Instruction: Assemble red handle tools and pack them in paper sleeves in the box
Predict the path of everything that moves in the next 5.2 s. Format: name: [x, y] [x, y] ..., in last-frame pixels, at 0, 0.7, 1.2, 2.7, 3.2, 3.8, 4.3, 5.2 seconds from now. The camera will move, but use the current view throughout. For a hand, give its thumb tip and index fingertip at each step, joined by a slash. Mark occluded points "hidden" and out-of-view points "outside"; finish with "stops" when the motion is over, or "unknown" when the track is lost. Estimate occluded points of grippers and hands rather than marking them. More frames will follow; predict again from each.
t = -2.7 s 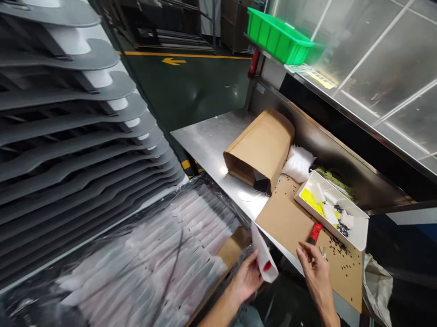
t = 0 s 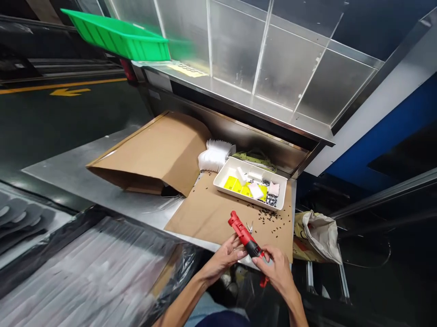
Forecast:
red and black tool handle: [244, 235] [239, 218] [229, 203] [232, 208] [225, 184] [231, 190] [243, 192] [245, 195]
small metal clippers: [251, 227] [251, 227] [251, 227] [251, 227] [251, 227] [261, 220] [273, 212] [249, 214]
left hand: [242, 253]/[249, 229] [258, 226]/[259, 215] [244, 206]/[251, 201] unknown
right hand: [252, 259]/[255, 259] [265, 223]/[260, 224] [249, 206]/[247, 209] [250, 203]/[247, 205] [264, 203]/[261, 204] [248, 226]/[249, 223] [270, 214]/[277, 209] [246, 222]/[254, 219]

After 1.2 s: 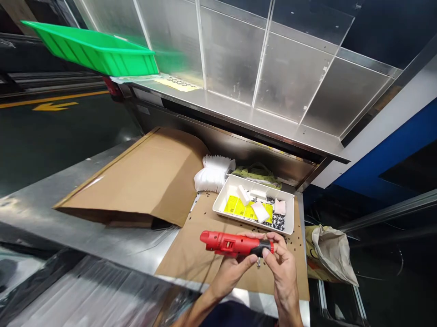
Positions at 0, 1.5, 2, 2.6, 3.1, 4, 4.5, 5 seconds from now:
red and black tool handle: [237, 244] [239, 248] [230, 217] [237, 221] [252, 228] [257, 237] [258, 239] [260, 242]
small metal clippers: [259, 263] [259, 263] [259, 263] [273, 257] [290, 250] [268, 273] [261, 274] [259, 273]
right hand: [263, 250]/[258, 250] [261, 241]/[257, 242] [276, 234]/[272, 234] [256, 256]/[257, 252] [287, 253]/[293, 243] [265, 289]/[275, 281] [261, 285]/[267, 281] [261, 284]/[265, 281]

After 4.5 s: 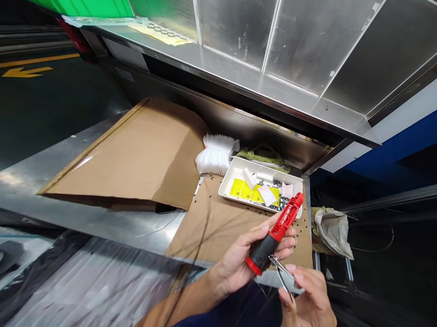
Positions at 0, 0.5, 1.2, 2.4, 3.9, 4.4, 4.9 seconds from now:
red and black tool handle: [276, 233] [278, 236] [281, 240] [284, 239] stops
small metal clippers: [283, 273] [282, 273] [287, 278] [297, 277] [294, 274] stops
left hand: [274, 228]/[289, 216] [278, 231]/[291, 217] [283, 235]/[293, 219] [284, 232]/[295, 219] stops
right hand: [284, 287]/[291, 282] [285, 287]/[290, 283] [293, 293]/[296, 299] [304, 293]/[308, 297] [299, 287]/[305, 289] [294, 282]/[297, 284] [292, 288]/[300, 283]

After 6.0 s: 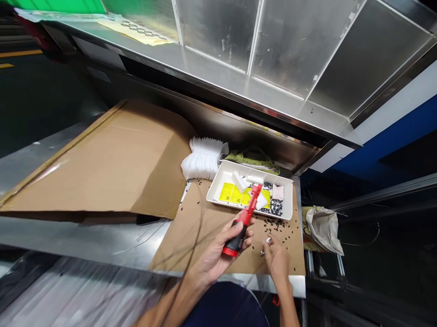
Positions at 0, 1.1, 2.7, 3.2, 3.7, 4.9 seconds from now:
red and black tool handle: [243, 223] hidden [273, 235] [276, 239] [273, 236] [268, 242]
white sponge block: [260, 200] [266, 200] [325, 240] [324, 239] [308, 241] [304, 229]
right hand: [267, 242]/[268, 235] [275, 211]/[274, 192] [297, 251]/[296, 224] [301, 253]/[294, 233] [297, 251]/[291, 234] [295, 241]/[293, 223]

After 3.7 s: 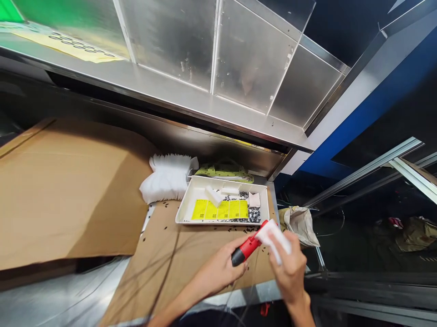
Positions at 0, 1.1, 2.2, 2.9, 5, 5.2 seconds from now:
red and black tool handle: [250, 245] [245, 253] [245, 239] [239, 246] [245, 247] [243, 245]
white sponge block: [273, 239] [272, 230] [256, 240] [259, 229] [289, 211] [279, 216]
left hand: [244, 267]/[255, 236] [250, 271]/[253, 236] [245, 259]/[249, 229] [231, 224]/[254, 238] [240, 235]/[250, 233] [238, 234]/[251, 241]
right hand: [272, 253]/[265, 238] [269, 244]/[266, 228] [262, 247]/[255, 231] [260, 238]/[259, 221] [289, 219]/[285, 208] [282, 226]/[279, 211]

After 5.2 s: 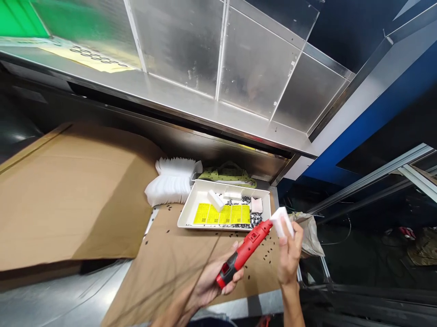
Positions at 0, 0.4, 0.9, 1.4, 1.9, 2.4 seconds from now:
red and black tool handle: [244, 253] [241, 246] [241, 254] [243, 251] [246, 249] [235, 252]
white sponge block: [282, 223] [275, 229] [267, 228] [240, 257] [272, 223] [256, 238]
left hand: [240, 240]/[252, 249] [238, 240]/[237, 263] [235, 242]/[249, 252] unknown
right hand: [285, 234]/[282, 218] [274, 243]/[273, 225] [263, 243]/[260, 225] [255, 254]/[249, 236] [265, 244]/[265, 226] [257, 249]/[253, 231]

